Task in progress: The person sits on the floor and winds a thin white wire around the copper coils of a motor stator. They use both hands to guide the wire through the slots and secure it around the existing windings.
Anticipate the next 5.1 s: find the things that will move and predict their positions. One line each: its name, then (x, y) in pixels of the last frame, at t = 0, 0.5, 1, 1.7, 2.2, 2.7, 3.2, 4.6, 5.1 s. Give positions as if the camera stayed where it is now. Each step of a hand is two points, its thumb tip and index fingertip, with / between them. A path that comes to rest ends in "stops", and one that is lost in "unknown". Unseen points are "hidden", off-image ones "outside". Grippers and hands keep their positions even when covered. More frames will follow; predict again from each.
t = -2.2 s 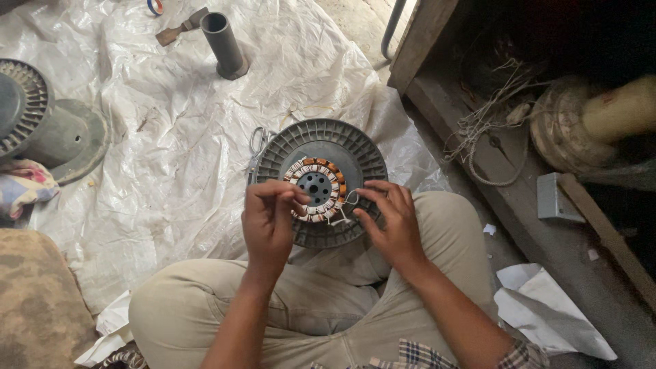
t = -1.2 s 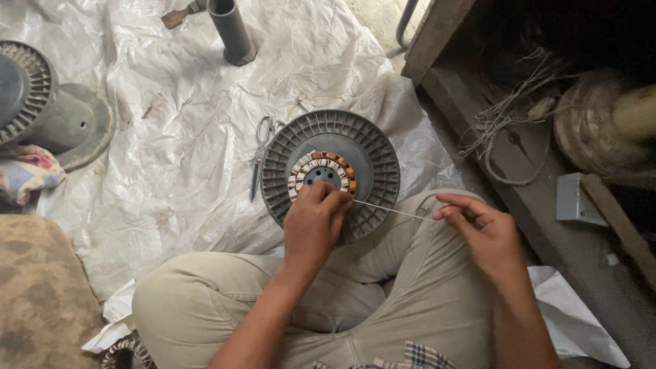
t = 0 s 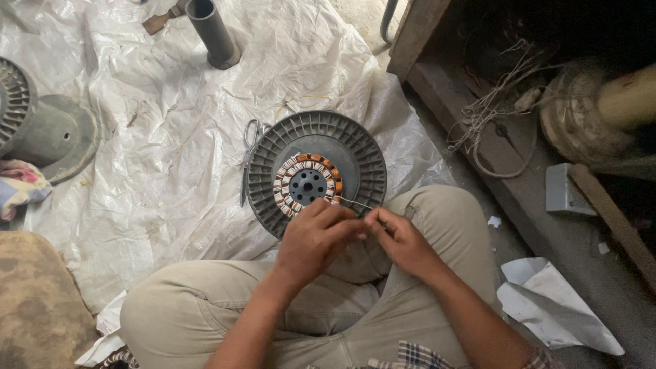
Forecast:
thin white wire: (356, 203) (352, 202) (358, 202) (403, 206) (365, 206) (358, 210) (358, 209) (349, 208) (349, 207)
left hand: (359, 238)/(362, 226) (352, 224)/(355, 202) (338, 205)/(337, 187) (337, 213)/(339, 207) (336, 216)/(341, 207) (332, 224)/(338, 213) (336, 221)/(336, 215) (331, 204)/(326, 193) (333, 202)/(326, 189)
right hand: (368, 224)/(367, 229) (361, 237)/(360, 218) (373, 222)/(371, 215) (504, 206)/(506, 202) (390, 206)/(389, 196) (370, 225)/(367, 216) (375, 222)/(371, 214) (355, 225)/(356, 219) (365, 216)/(368, 207)

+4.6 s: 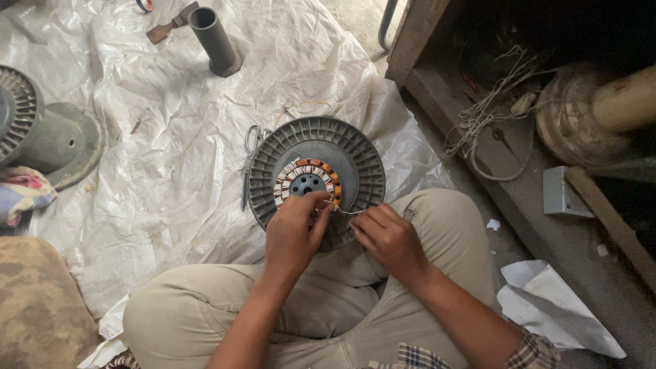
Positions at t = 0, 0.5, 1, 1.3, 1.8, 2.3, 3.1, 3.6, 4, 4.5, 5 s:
thin white wire: (348, 212) (348, 212) (345, 209) (345, 201) (352, 203) (288, 197) (372, 197) (363, 202) (356, 209) (374, 215) (356, 217)
left hand: (331, 208)/(326, 197) (333, 207)/(326, 194) (327, 198)/(323, 194) (304, 180)/(305, 178) (255, 173)/(260, 170) (213, 202)/(218, 195) (342, 209)/(336, 203) (344, 205)/(334, 202) (342, 204)/(334, 194) (346, 215)/(347, 208) (341, 212)/(330, 195)
right hand: (355, 229)/(356, 223) (365, 220)/(368, 211) (356, 214)/(359, 208) (356, 210)/(356, 199) (372, 212)/(368, 197) (360, 211)/(346, 193) (424, 178)/(418, 168) (415, 188)/(409, 179) (409, 202)/(403, 195) (400, 206)/(398, 199) (376, 228)/(372, 223)

